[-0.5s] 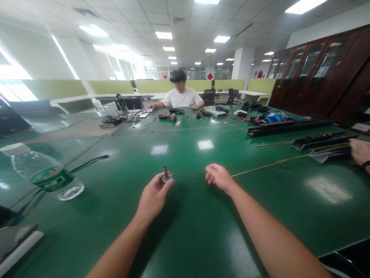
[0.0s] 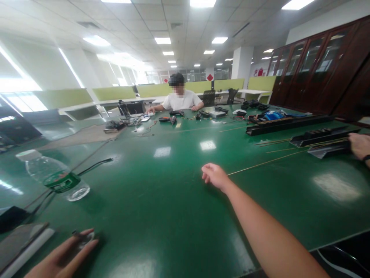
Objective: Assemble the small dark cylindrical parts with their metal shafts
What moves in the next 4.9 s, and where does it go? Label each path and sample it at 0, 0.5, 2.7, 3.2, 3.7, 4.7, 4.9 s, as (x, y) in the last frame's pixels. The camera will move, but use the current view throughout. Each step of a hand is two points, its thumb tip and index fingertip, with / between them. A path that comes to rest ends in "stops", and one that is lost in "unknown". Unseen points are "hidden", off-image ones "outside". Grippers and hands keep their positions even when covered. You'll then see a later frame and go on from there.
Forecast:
dark cylindrical part with metal shaft: (134, 200) (75, 247) hidden (174, 181) (181, 187) stops
right hand: (203, 168)/(202, 171) (198, 181)/(199, 179) (196, 189)/(195, 186) (196, 189)/(194, 182) (195, 193)/(191, 183) (192, 193)/(189, 189) (192, 193)/(189, 189)

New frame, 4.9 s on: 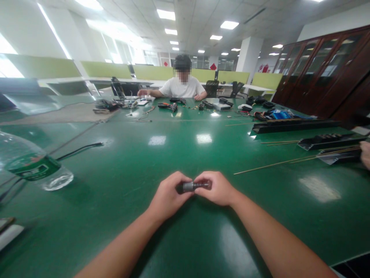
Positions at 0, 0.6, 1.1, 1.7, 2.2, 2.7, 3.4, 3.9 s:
dark cylindrical part with metal shaft: (188, 187) (189, 186) (188, 187) (187, 186) (186, 185) (184, 184) (183, 182) (180, 179)
left hand: (192, 190)/(190, 185) (193, 190)/(191, 185) (192, 190)/(191, 185) (191, 190)/(189, 184) (190, 189)/(188, 183) (188, 188)/(187, 182) (185, 186)/(185, 181) (185, 184)/(182, 179)
right hand: (197, 191)/(193, 186) (197, 190)/(194, 188) (197, 190)/(194, 188) (197, 189)/(195, 187) (197, 187)/(196, 185) (198, 186)/(197, 183) (200, 184)/(199, 180) (204, 175)/(204, 173)

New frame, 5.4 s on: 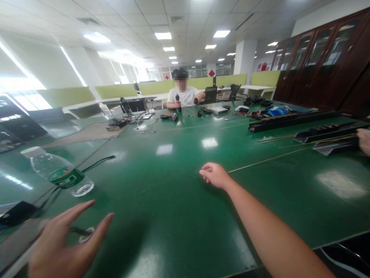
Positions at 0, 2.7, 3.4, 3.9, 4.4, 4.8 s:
dark cylindrical part with metal shaft: (86, 235) hidden (184, 184) (186, 186) stops
right hand: (200, 173)/(202, 173) (198, 182)/(199, 182) (198, 186)/(195, 178) (195, 190)/(192, 183) (194, 188)/(190, 185) (194, 188)/(191, 187)

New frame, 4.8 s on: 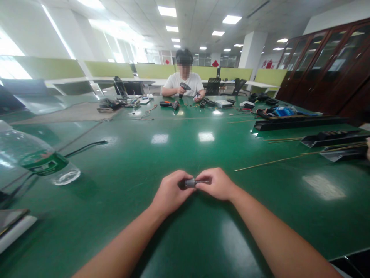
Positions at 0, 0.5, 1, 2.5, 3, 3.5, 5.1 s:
dark cylindrical part with metal shaft: (190, 183) (190, 183) (189, 182) (171, 169) hidden hidden (72, 234)
left hand: (195, 187)/(192, 182) (193, 187)/(192, 182) (193, 186)/(191, 182) (179, 173)/(173, 165) unknown
right hand: (197, 186)/(194, 184) (198, 186)/(195, 185) (198, 186)/(195, 184) (205, 172)/(205, 170) (209, 164)/(209, 163) (209, 166)/(208, 171) (206, 178)/(203, 174)

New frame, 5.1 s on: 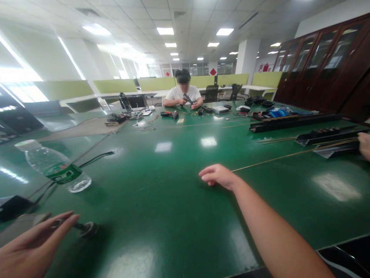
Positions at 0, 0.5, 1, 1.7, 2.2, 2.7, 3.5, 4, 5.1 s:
dark cylindrical part with metal shaft: (87, 229) (87, 229) (126, 199) (184, 179) (187, 181) (188, 182) (188, 183) (188, 182) (184, 181)
right hand: (202, 180)/(199, 176) (202, 181)/(199, 177) (202, 181)/(199, 177) (198, 185)/(194, 173) (196, 186)/(193, 178) (196, 185)/(192, 182) (196, 185)/(193, 183) (196, 185)/(194, 182) (199, 182)/(198, 179)

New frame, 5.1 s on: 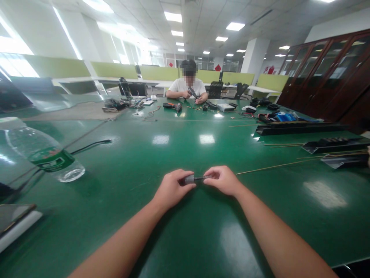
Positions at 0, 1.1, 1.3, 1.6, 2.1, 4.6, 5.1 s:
dark cylindrical part with metal shaft: (190, 179) (175, 164) (157, 165) (134, 183) (67, 233) (93, 215) (198, 181)
left hand: (194, 184)/(195, 175) (181, 167)/(176, 163) (166, 172)/(160, 165) unknown
right hand: (204, 182)/(203, 178) (210, 166)/(209, 170) (212, 164)/(212, 168) (216, 164)/(217, 172) (208, 171)/(211, 179) (207, 177)/(204, 170) (207, 179)/(204, 171)

